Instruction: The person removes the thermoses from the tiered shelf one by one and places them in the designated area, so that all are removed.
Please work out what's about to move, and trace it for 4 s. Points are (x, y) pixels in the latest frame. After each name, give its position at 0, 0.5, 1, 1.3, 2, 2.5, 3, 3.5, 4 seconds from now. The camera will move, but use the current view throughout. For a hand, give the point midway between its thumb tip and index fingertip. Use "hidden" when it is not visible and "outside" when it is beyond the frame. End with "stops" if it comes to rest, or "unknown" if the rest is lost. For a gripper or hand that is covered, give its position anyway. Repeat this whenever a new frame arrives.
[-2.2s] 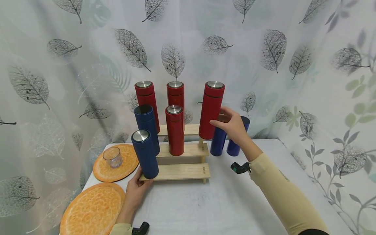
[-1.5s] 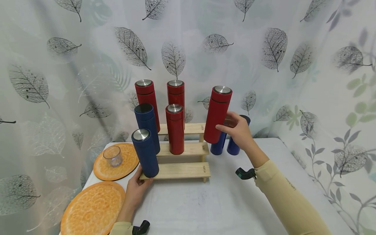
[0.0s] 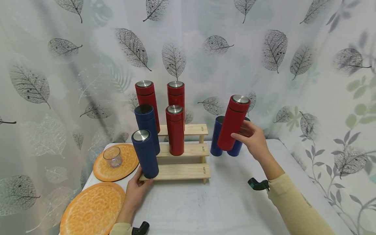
red thermos with silver lid: (233, 123) (239, 125) (247, 127) (251, 127) (264, 125) (265, 126) (263, 127) (261, 129) (259, 133)
right hand: (236, 126) (242, 129) (250, 130) (254, 129) (265, 129) (268, 128) (267, 129) (265, 131) (263, 134)

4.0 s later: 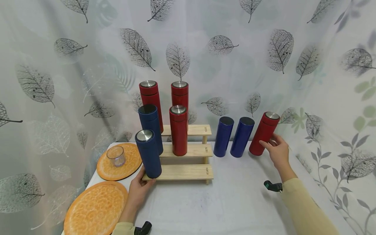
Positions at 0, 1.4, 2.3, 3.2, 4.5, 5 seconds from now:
right hand: (268, 135) (265, 140) (268, 142) (263, 135) (226, 135) (213, 134)

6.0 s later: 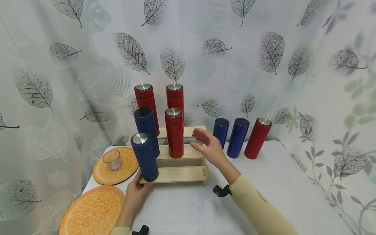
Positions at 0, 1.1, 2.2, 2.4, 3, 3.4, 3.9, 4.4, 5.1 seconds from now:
red thermos with silver lid: (175, 134) (175, 134) (176, 134) (176, 134) (180, 133) (186, 133) (189, 132) (197, 132) (209, 132)
right hand: (194, 136) (179, 136) (178, 137) (179, 137) (183, 137) (188, 136) (193, 136) (200, 135) (213, 135)

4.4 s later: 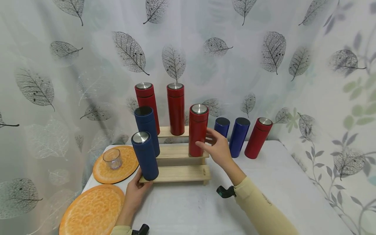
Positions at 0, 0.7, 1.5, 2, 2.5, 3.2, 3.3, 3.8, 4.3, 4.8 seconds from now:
red thermos with silver lid: (197, 131) (210, 131) (220, 132) (223, 136) (224, 144) (223, 151) stops
right hand: (201, 135) (213, 134) (224, 136) (226, 140) (226, 147) (226, 154) stops

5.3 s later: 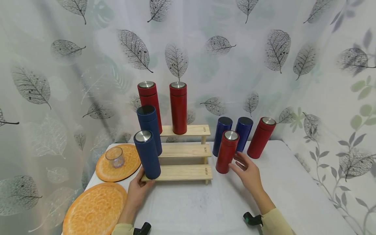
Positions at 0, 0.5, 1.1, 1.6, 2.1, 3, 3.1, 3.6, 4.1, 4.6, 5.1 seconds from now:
right hand: (234, 157) (238, 159) (220, 162) (194, 159) (177, 156) (158, 158) (157, 159) (154, 158) (152, 157) (152, 158) (156, 157)

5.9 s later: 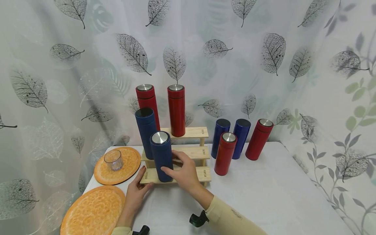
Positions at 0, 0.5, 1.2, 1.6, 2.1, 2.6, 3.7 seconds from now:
blue thermos with silver lid: (163, 157) (171, 156) (187, 154) (194, 153) (203, 156) (210, 158) (231, 158)
right hand: (166, 159) (175, 158) (190, 157) (197, 156) (206, 159) (214, 161) (235, 161)

